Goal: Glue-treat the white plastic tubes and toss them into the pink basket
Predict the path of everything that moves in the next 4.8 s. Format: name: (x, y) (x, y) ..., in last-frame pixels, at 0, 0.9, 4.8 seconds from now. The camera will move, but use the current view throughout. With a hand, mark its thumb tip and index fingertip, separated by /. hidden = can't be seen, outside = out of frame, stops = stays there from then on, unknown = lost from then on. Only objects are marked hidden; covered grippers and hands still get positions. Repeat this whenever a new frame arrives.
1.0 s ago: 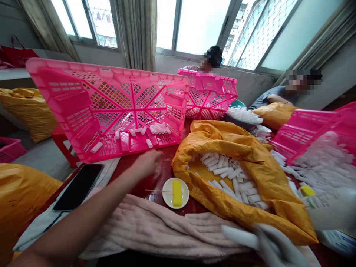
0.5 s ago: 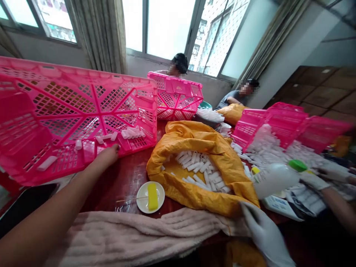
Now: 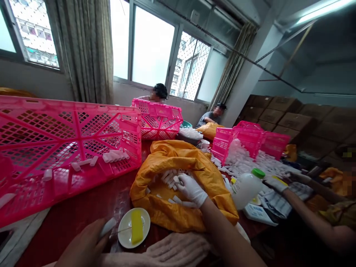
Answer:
white plastic tube: (177, 180) (138, 219) hidden
left hand: (108, 232)/(110, 229) (116, 228)/(112, 229) unknown
right hand: (174, 182)/(174, 182) (146, 220)/(138, 217) unknown

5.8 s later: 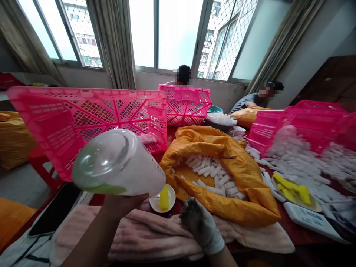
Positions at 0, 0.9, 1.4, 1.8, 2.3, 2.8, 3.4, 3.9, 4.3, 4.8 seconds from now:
large white plastic bottle with green cap: (118, 166) (126, 172) (130, 168) (159, 161) (156, 154) (157, 153) (157, 151) stops
left hand: (148, 184)/(139, 170) (145, 188)/(139, 178) (148, 190)/(141, 175) (159, 186)/(152, 162) (157, 175)/(148, 154) (157, 173)/(148, 152) (157, 172)/(148, 152) stops

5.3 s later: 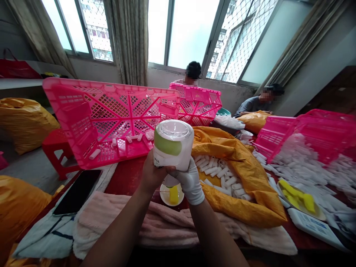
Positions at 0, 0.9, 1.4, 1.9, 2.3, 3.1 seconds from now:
large white plastic bottle with green cap: (173, 148) (177, 152) (192, 153) stops
left hand: (175, 167)/(166, 150) (178, 176)/(169, 149) (194, 169)/(184, 152) stops
right hand: (169, 170)/(177, 154) (171, 175)/(177, 152) (187, 172)/(196, 158) (188, 170)/(198, 157) stops

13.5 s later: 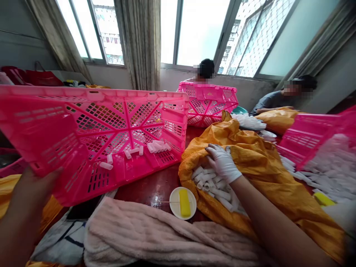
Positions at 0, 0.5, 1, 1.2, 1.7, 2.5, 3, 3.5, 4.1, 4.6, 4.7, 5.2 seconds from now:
white plastic tube: hidden hidden (218, 189) (202, 207) (201, 206) (197, 203) (194, 193) (186, 191) (184, 192) (186, 193) (184, 193) (190, 191)
right hand: (207, 155)/(204, 149) (213, 180)/(209, 177) (221, 192)/(221, 187) (207, 212)/(201, 202) (202, 208)/(199, 200) (199, 205)/(196, 196) (199, 197)/(198, 187) (191, 192)/(187, 186) (191, 195)/(187, 190) (191, 194)/(188, 190) (191, 197)/(188, 194) (195, 198)/(193, 192)

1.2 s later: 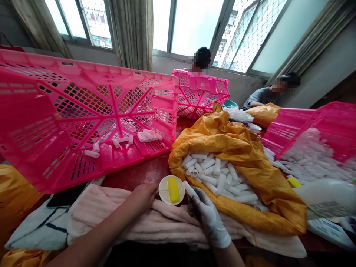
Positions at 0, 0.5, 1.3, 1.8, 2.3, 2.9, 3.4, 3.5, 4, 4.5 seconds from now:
white plastic tube: (190, 191) (189, 191) (185, 188) (183, 179) (176, 177) (174, 178) (175, 179) (174, 179) (179, 177) hidden
left hand: (158, 190)/(157, 196) (157, 190)/(155, 197) (154, 188)/(155, 192) (157, 190)/(156, 195) (155, 188)/(155, 194) (155, 187)/(155, 192) (155, 187)/(155, 193) (155, 188)/(155, 193) (156, 190)/(157, 189) (96, 155)/(95, 156)
right hand: (194, 195)/(189, 186) (190, 192)/(187, 186) (187, 189)/(185, 182) (188, 183)/(187, 173) (180, 179)/(177, 173) (180, 180)/(177, 177) (180, 180)/(177, 177) (180, 182)/(177, 180) (184, 183)/(182, 178) unknown

